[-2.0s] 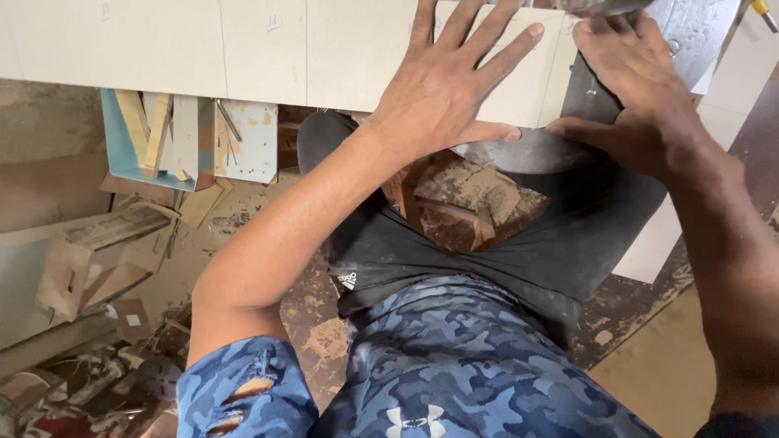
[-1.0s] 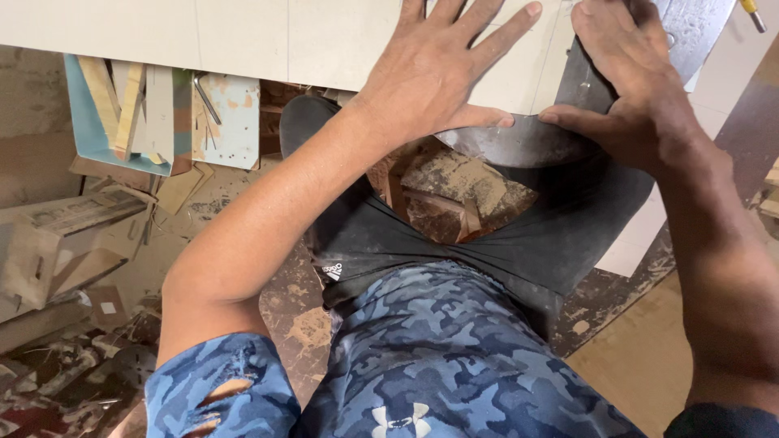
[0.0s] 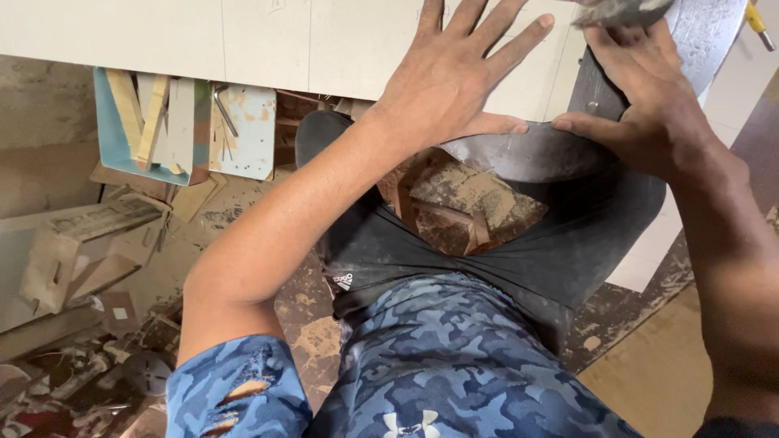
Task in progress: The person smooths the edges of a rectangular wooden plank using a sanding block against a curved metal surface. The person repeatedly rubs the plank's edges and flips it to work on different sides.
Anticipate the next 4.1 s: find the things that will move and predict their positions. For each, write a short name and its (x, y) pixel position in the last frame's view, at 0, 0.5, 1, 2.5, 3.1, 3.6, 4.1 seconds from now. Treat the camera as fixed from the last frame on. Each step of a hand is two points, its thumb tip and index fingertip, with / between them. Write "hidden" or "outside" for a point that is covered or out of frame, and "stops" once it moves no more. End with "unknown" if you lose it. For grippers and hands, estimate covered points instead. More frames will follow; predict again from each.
left hand: (513, 130)/(547, 15) (513, 130)/(549, 11) (515, 127)/(549, 10) (519, 124)/outside stops
right hand: (559, 125)/(598, 20) (563, 123)/(600, 20) (561, 125)/(591, 20) (567, 112)/(599, 6) (570, 112)/(600, 4) (568, 115)/(590, 34) (563, 108)/outside

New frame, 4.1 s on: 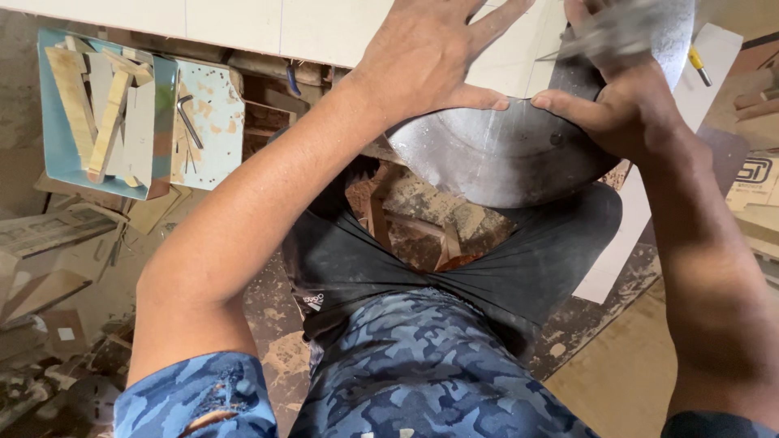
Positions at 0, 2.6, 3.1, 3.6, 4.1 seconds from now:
long white plank with pencil marks: (265, 26) outside (248, 1) (243, 27) (267, 324)
narrow white wood strip: hidden hidden hidden (556, 91) (459, 224)
left hand: (496, 114)/outside (499, 91)/outside (486, 86)/outside (467, 103)/(490, 1) (407, 275)/(388, 201)
right hand: (539, 107)/(572, 0) (543, 80)/(555, 21) (539, 79)/(549, 63) (567, 133)/(589, 52) (459, 284)/(462, 180)

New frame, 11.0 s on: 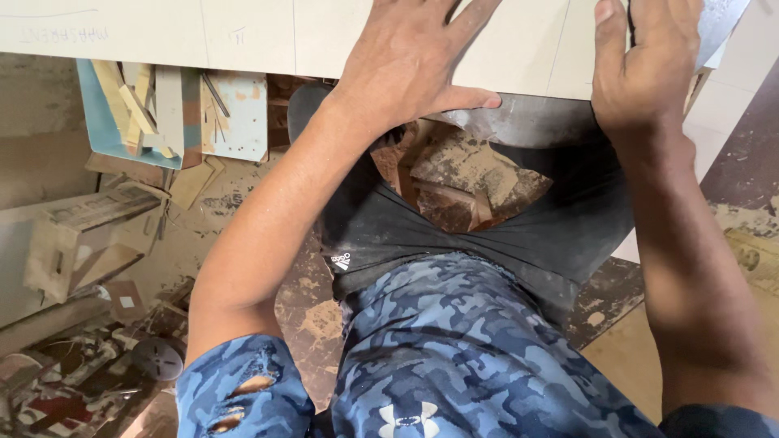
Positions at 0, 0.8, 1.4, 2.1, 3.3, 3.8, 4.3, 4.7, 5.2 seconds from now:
long white plank with pencil marks: (307, 36) (322, 21) (315, 28) (311, 30) (309, 37) (301, 37) (298, 31) (294, 21) (297, 16)

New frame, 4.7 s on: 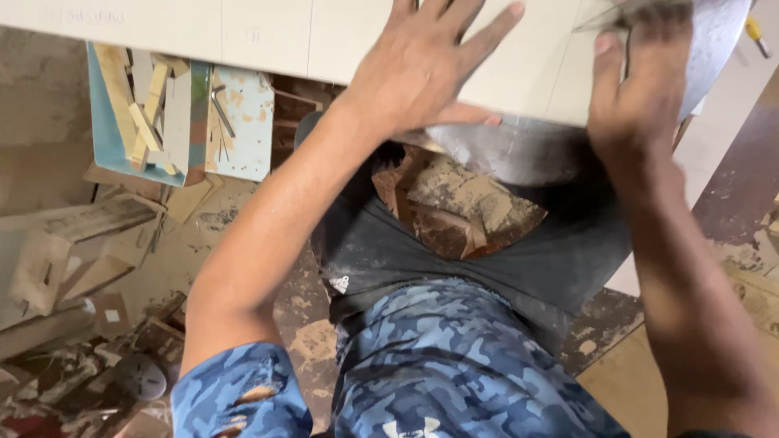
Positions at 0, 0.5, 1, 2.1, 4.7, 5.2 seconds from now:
long white plank with pencil marks: (326, 39) (330, 35) (327, 37) (327, 37) (317, 15) (287, 226)
right hand: (621, 49)/(621, 17) (627, 48)/(618, 32) (624, 31)/(620, 10) (619, 32)/(625, 1) outside (657, 62)/(667, 31)

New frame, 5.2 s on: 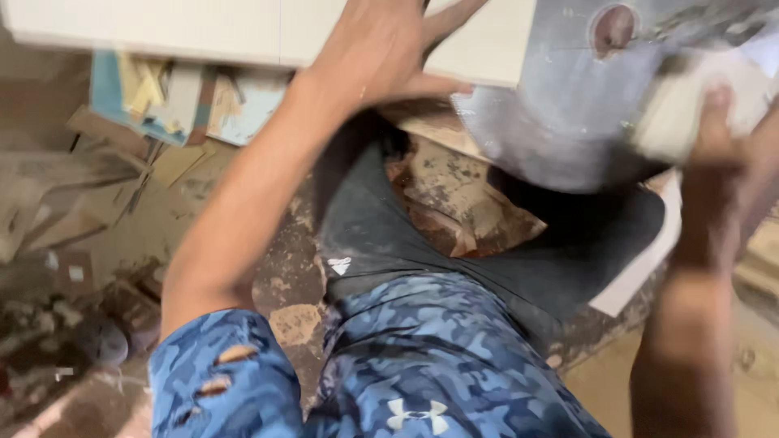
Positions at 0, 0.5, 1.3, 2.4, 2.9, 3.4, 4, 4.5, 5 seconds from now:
long white plank with pencil marks: (332, 178) (268, 308) (512, 139) (596, 86) (598, 76) (600, 76) (596, 76) (593, 75) (604, 72)
square white wood piece: (694, 107) (283, 142) hidden outside stops
right hand: (741, 104)/(752, 80) (325, 115)/(327, 93) (705, 239)/(673, 183) (682, 128)/(700, 96) (686, 125)/(699, 93) (686, 124)/(700, 93) (679, 117)/(696, 89) (681, 118)/(700, 87) (687, 117)/(699, 92)

